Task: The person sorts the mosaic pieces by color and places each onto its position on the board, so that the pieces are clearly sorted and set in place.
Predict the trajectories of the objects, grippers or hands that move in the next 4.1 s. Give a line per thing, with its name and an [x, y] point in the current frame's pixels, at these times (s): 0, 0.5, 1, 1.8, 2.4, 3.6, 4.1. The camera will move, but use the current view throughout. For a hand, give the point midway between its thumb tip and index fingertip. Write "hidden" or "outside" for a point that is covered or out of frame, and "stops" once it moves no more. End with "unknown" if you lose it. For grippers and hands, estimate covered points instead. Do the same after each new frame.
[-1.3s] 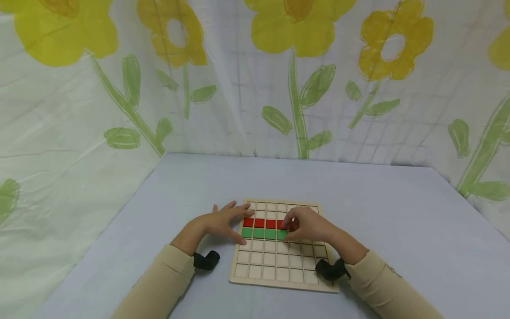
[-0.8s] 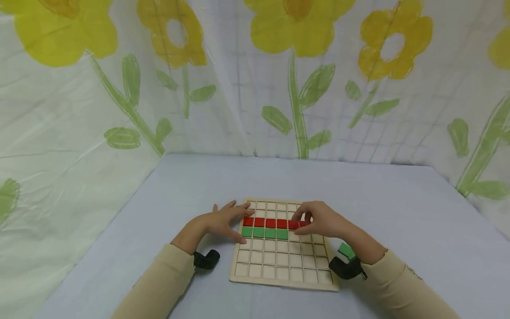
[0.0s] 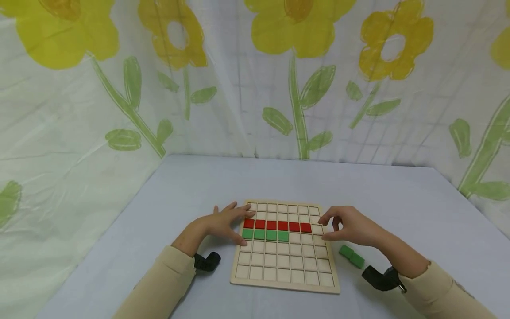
right hand: [318, 231] [333, 235] [338, 237] [355, 251] [357, 255] [356, 262] [353, 255]

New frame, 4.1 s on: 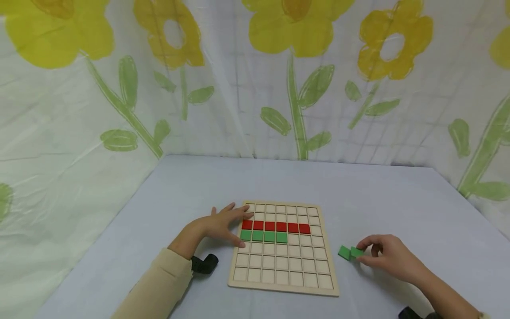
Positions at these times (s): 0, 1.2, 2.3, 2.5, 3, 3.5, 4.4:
green square mosaic tile: [357, 253] [319, 232] [293, 232] [292, 233] [292, 236] stops
right hand: [352, 256] [317, 234] [289, 235] [288, 237] [289, 238] [290, 239] [309, 229]

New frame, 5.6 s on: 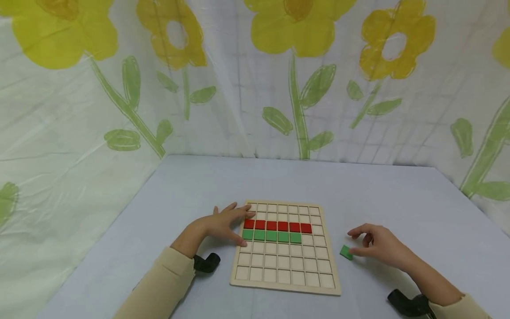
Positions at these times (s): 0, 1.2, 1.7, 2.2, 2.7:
green square mosaic tile: [347, 253] [347, 251] [342, 242] [333, 236] [318, 235]
right hand: [344, 244] [344, 254] [339, 245] [329, 237] [315, 237]

